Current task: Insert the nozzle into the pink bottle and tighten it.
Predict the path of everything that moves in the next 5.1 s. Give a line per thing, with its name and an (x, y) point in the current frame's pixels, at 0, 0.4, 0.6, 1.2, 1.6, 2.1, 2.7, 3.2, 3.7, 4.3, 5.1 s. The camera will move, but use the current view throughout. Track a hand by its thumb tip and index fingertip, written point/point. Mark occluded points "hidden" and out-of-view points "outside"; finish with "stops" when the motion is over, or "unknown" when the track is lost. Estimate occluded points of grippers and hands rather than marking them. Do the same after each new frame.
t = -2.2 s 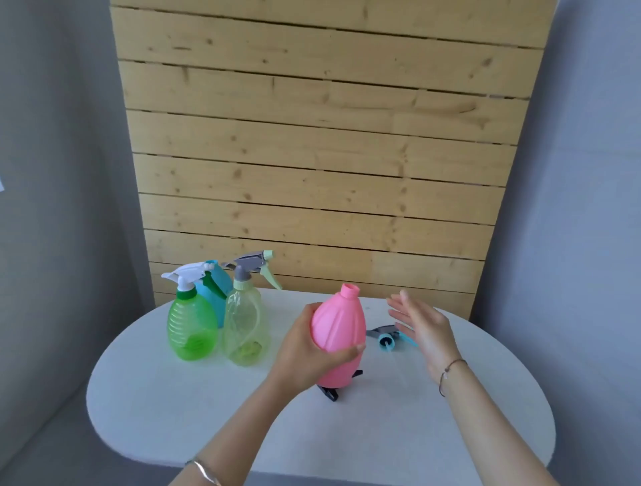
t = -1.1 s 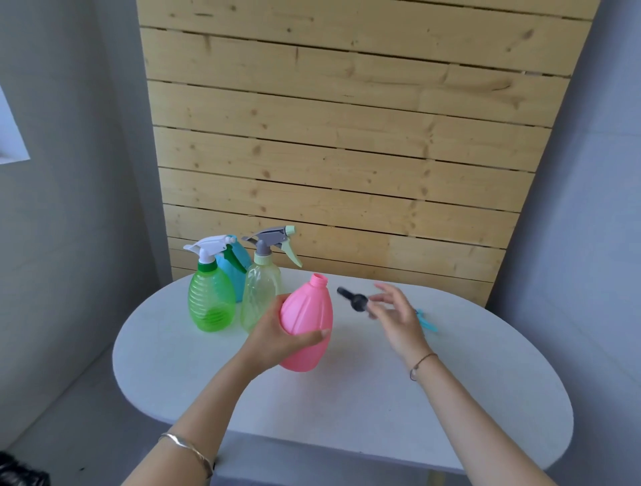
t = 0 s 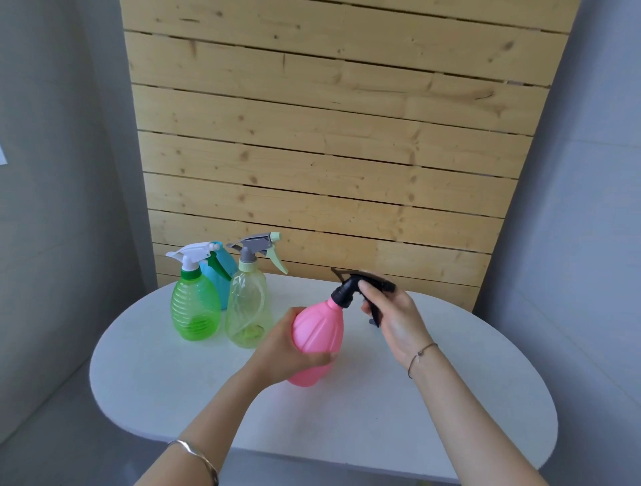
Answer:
pink bottle: (317, 341) (328, 346) (331, 348) stops
black spray nozzle: (361, 286) (356, 290) (354, 292) (343, 295) (340, 297) (339, 299) (328, 302) (321, 296) (323, 289) (342, 297) (332, 307)
left hand: (336, 356)/(313, 310) (346, 364)/(326, 314) (348, 364)/(327, 315) (346, 365)/(323, 316) (346, 365)/(324, 317) (344, 366)/(322, 317) (344, 366)/(324, 317) (347, 365)/(331, 317) (345, 366)/(323, 317) stops
right hand: (361, 284)/(356, 278) (334, 303)/(338, 298) (332, 304)/(337, 302) (326, 307)/(329, 302) (326, 328)/(322, 306) (349, 321)/(330, 300) (330, 316)/(324, 298) (318, 315)/(330, 301) (322, 314)/(321, 301) (321, 324)/(325, 304) (325, 339)/(329, 309)

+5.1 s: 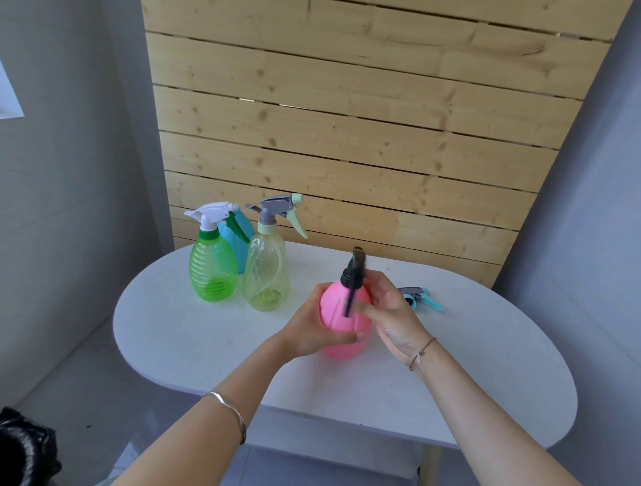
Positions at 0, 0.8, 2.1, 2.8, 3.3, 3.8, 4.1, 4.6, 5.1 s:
pink bottle: (346, 318) (346, 317) (353, 272) (315, 266) (311, 260) (295, 256) (292, 253) (286, 251) (286, 251)
black spray nozzle: (356, 271) (360, 247) (418, 211) (333, 215) (327, 212) (304, 203) (295, 200) stops
left hand: (361, 333)/(344, 286) (363, 330)/(346, 284) (321, 237)/(329, 244) (221, 213)/(225, 208) (229, 218)/(233, 211) (221, 211)/(226, 206) (222, 216)/(224, 208) (230, 232)/(199, 200) (232, 250)/(189, 217)
right hand: (344, 305)/(349, 276) (349, 276)/(348, 260) (391, 226)/(380, 216) (310, 230)/(318, 217) (302, 254)/(320, 231) (287, 243)/(298, 224) (278, 241)/(292, 223) (289, 266)/(295, 245) (249, 270)/(272, 246)

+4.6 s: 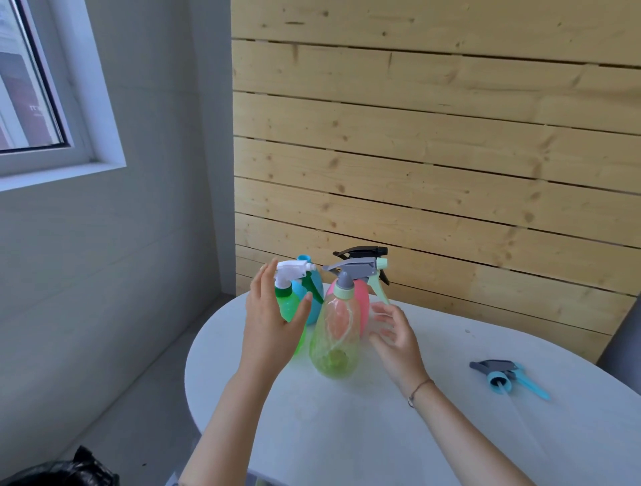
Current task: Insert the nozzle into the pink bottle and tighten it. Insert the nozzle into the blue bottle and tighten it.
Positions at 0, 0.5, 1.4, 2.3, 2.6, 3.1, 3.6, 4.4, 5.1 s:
blue bottle: (309, 293) (309, 293) (309, 293) (299, 187) (403, 170) (475, 374) (454, 375) (442, 383) (440, 393)
gray and blue spray nozzle: (501, 373) (501, 373) (501, 373) (501, 373) (501, 373) (501, 373) (493, 373) (517, 329) (520, 282)
left hand: (307, 295)/(278, 258) (306, 311)/(265, 272) (282, 287)/(247, 261) (275, 264)/(244, 242) (303, 245)/(263, 219) (520, 412)/(476, 311) (491, 405)/(450, 333) (476, 414)/(439, 341) (470, 427)/(438, 353)
right hand: (363, 330)/(370, 306) (321, 333)/(344, 304) (277, 239)/(291, 223) (325, 161)/(326, 153) (460, 109)/(473, 95) (504, 325)/(519, 314) (500, 364)/(508, 367) (521, 330)/(509, 337) (508, 307)/(510, 287)

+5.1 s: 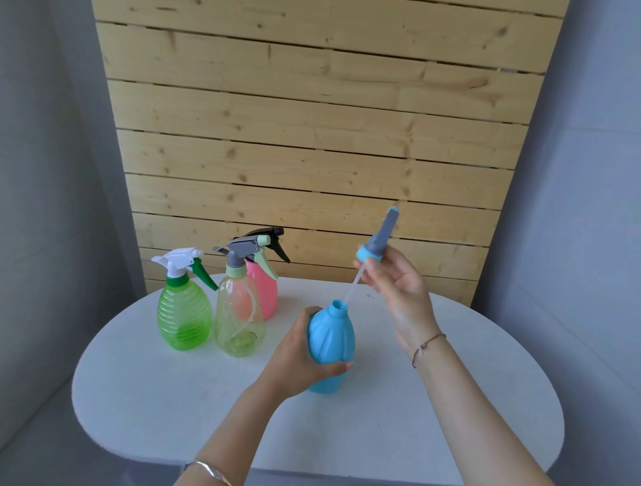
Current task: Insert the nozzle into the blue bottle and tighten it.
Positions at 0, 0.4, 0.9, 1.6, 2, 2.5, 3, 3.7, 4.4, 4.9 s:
blue bottle: (330, 346) (330, 350) (326, 350) (327, 351) (326, 350) (327, 351) (336, 331) (316, 292) (143, 234) (136, 163)
gray and blue spray nozzle: (379, 238) (345, 286) (340, 287) (339, 294) (322, 295) (335, 287) (364, 263) (365, 228) (207, 139) (192, 108)
left hand: (353, 366)/(328, 312) (350, 367)/(329, 313) (349, 367)/(327, 315) (346, 368)/(326, 319) (346, 366)/(331, 316) (348, 369)/(326, 318) (351, 354)/(333, 305) (344, 332)/(302, 265) (162, 262)/(150, 201) (132, 266)/(129, 255)
right hand: (366, 259)/(367, 243) (330, 314)/(333, 295) (318, 311)/(316, 307) (323, 321)/(319, 301) (323, 324)/(318, 302) (328, 320)/(326, 308) (349, 283)/(340, 272) (336, 242)/(330, 240) (196, 120)/(183, 114) (188, 99)/(183, 91)

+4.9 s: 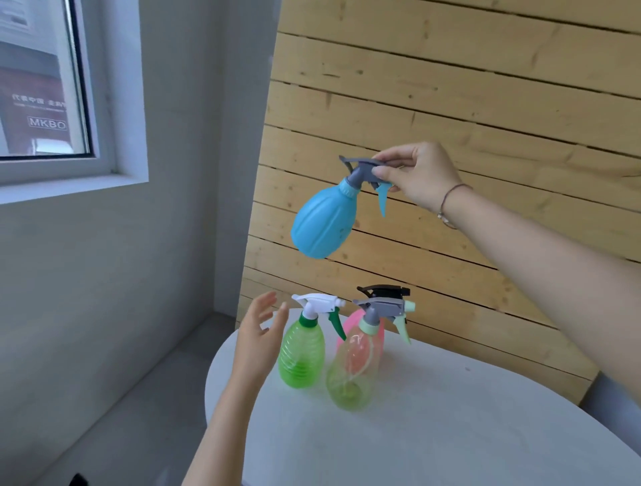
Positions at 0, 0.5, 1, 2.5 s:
blue bottle: (324, 220) (317, 288) (322, 303) (324, 321)
gray and blue spray nozzle: (367, 173) (333, 251) (332, 264) (332, 280)
left hand: (286, 305)/(279, 292) (304, 324)/(286, 304) (302, 326)/(284, 306) (320, 353)/(295, 323)
right hand: (376, 170)/(371, 162) (334, 246)/(331, 241) (333, 259)/(331, 254) (335, 279)/(328, 271)

